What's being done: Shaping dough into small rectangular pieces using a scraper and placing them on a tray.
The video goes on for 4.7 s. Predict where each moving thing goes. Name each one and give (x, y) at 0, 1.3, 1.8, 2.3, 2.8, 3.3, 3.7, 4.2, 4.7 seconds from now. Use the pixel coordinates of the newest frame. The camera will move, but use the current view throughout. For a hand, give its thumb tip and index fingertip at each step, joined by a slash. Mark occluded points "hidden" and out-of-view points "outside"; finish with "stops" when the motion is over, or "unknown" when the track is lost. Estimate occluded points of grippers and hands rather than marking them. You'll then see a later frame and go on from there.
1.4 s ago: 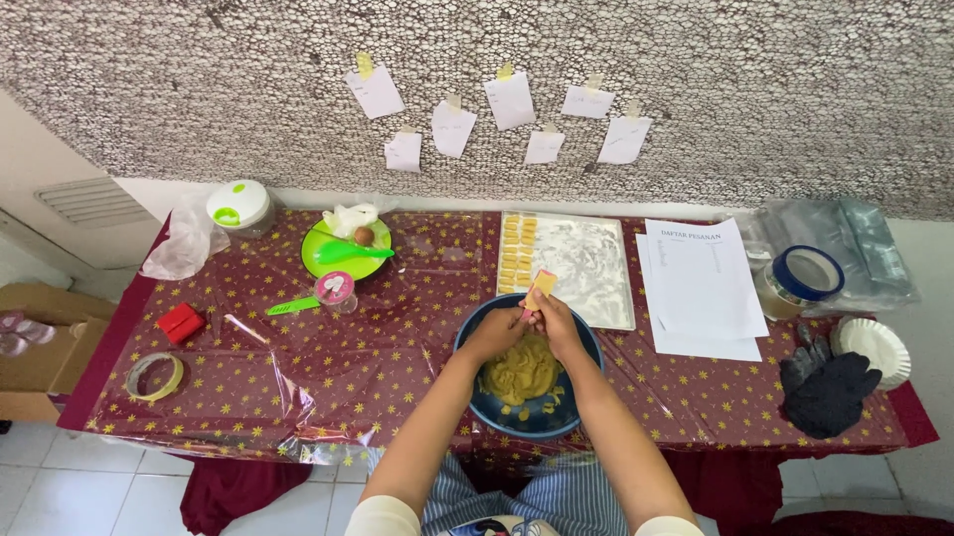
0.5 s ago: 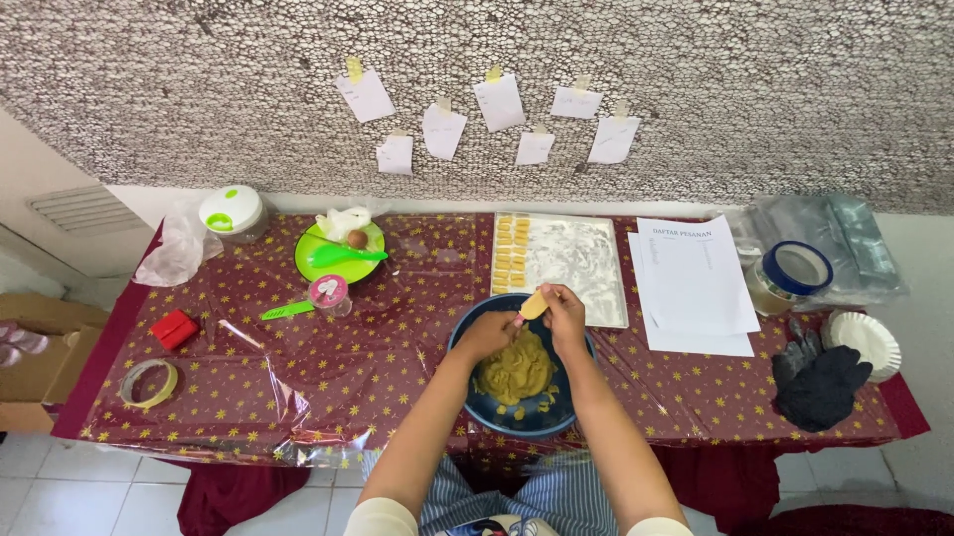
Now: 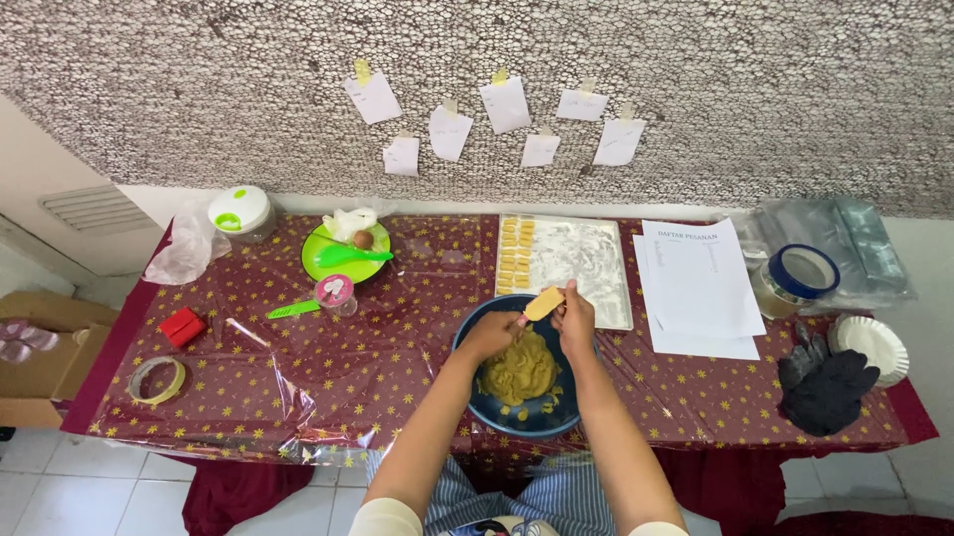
small pink scraper coated with yellow dough: (541, 305) (533, 289) (530, 286) (525, 285) (536, 288) (538, 290) (532, 286) (519, 277) (532, 285)
left hand: (528, 320)/(521, 334) (523, 307)/(525, 325) (523, 308)/(524, 323) (524, 309)/(521, 319) (526, 315)/(523, 320) (529, 316)/(525, 322) (525, 308)/(524, 315) (514, 302)/(520, 312) (521, 319)/(517, 320)
right hand: (571, 279)/(547, 291) (531, 293)/(534, 310) (531, 297)/(533, 305) (528, 304)/(524, 306) (521, 301)/(522, 302) (524, 303)/(527, 303) (523, 303)/(524, 304) (532, 307)/(519, 296) (523, 298)/(524, 309)

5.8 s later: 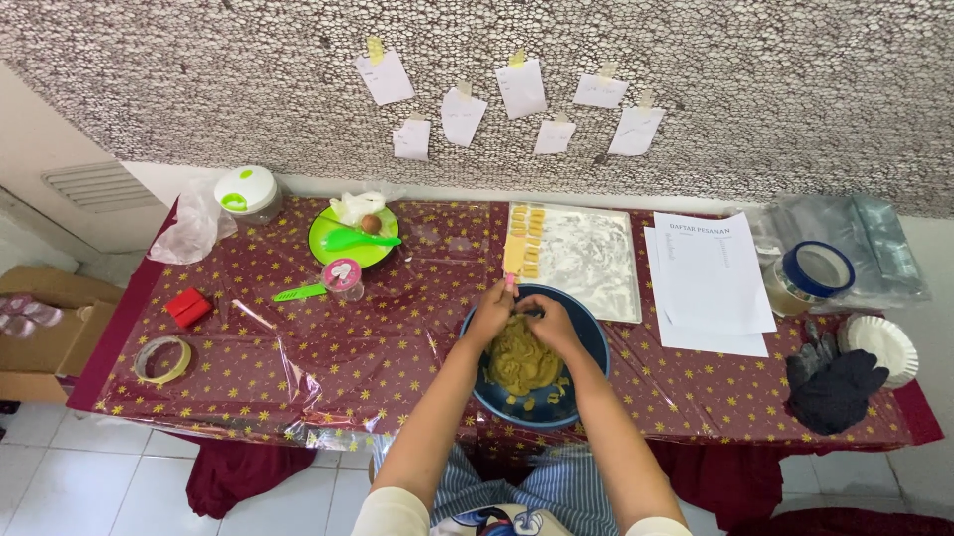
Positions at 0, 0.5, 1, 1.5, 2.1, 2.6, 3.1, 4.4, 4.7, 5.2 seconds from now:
small pink scraper coated with yellow dough: (513, 259) (521, 261) (539, 276) (544, 277) (549, 284) (546, 278) (552, 284) (543, 277) (549, 283) (551, 288)
left hand: (507, 282)/(516, 295) (511, 282)/(518, 300) (525, 290)/(529, 310) (527, 291)/(529, 312) (533, 302)/(530, 317) (532, 298)/(531, 314) (537, 303)/(533, 319) stops
right hand: (526, 316)/(516, 306) (527, 333)/(516, 326) (534, 288)/(530, 298) (540, 283)/(534, 302) (537, 284)/(538, 298) (543, 279)/(535, 302) (544, 280)/(542, 298) (567, 273)/(539, 286) (558, 277)/(546, 291) (560, 275)/(555, 283)

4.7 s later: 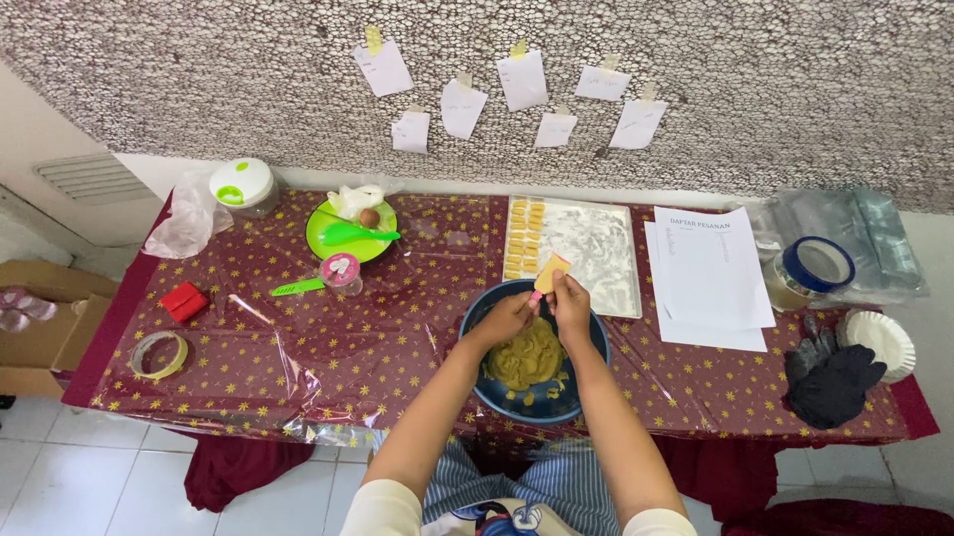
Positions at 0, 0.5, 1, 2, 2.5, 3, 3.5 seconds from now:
small pink scraper coated with yellow dough: (550, 277) (552, 282) (553, 285) (551, 276) (539, 269) (534, 275) (516, 287)
right hand: (559, 271)/(546, 285) (561, 270)/(555, 278) (579, 265)/(561, 273) (548, 270)/(548, 288) (566, 266)/(542, 282) (569, 269)/(531, 278) (543, 277)/(510, 286)

